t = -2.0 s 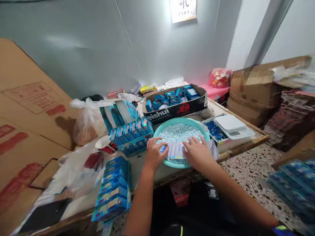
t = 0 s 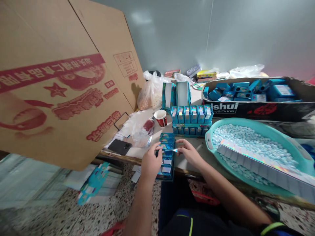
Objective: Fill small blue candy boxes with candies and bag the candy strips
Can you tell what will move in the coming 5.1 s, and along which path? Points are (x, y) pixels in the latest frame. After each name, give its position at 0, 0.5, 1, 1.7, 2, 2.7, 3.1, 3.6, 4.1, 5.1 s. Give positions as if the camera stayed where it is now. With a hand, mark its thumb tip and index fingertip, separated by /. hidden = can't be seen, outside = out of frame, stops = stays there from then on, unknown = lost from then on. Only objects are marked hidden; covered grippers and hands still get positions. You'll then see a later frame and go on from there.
small holographic seal sticker: (172, 150) (171, 147) (169, 150) (169, 152) (170, 155) (169, 153) (167, 152) (168, 153) (169, 154) (170, 158)
left hand: (161, 149)/(161, 142) (159, 148)/(163, 146) (165, 150)/(165, 152) (169, 154)/(168, 156) (168, 160)/(168, 154) (164, 153)/(165, 151) (162, 150)/(161, 144) (164, 149)/(162, 146) (165, 150)/(163, 145) (167, 156)/(161, 143)
right hand: (179, 150)/(176, 143) (180, 151)/(175, 142) (177, 161)/(171, 160) (172, 155)/(169, 147) (170, 155)/(170, 150) (172, 156)/(173, 152) (172, 152)/(173, 151) (173, 151)/(175, 148) (173, 152)/(177, 151) (174, 159)/(179, 160)

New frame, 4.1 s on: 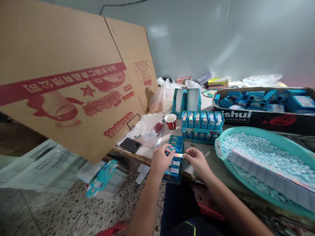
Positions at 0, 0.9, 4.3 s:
left hand: (174, 151)/(173, 146) (176, 157)/(170, 144) (173, 158)/(175, 156)
right hand: (183, 154)/(186, 154) (182, 161)/(187, 163) unknown

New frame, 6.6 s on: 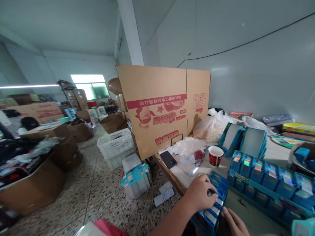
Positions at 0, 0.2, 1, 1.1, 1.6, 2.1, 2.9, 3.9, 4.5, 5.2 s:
left hand: (218, 198)/(218, 194) (219, 198)/(219, 195) (218, 199)/(220, 195) (218, 199)/(220, 194) (219, 198)/(221, 188) (226, 204)/(219, 182) (231, 211)/(220, 183) stops

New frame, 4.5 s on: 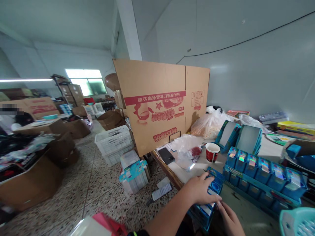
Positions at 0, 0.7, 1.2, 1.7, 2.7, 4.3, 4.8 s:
left hand: (225, 202)/(215, 178) (224, 202)/(215, 177) (225, 202)/(215, 177) (220, 194)/(215, 178) (213, 177)/(215, 173) (217, 176)/(213, 167) unknown
right hand: (217, 202)/(213, 207) (218, 202)/(213, 205) (217, 202)/(212, 205) (216, 200)/(213, 205) (220, 190)/(219, 196) unknown

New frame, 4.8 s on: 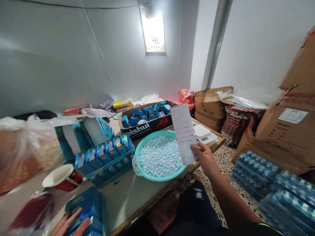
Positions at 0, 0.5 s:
long sheet of holographic stickers: (184, 133) (170, 134)
right hand: (192, 145)/(189, 145) (170, 148)/(170, 140)

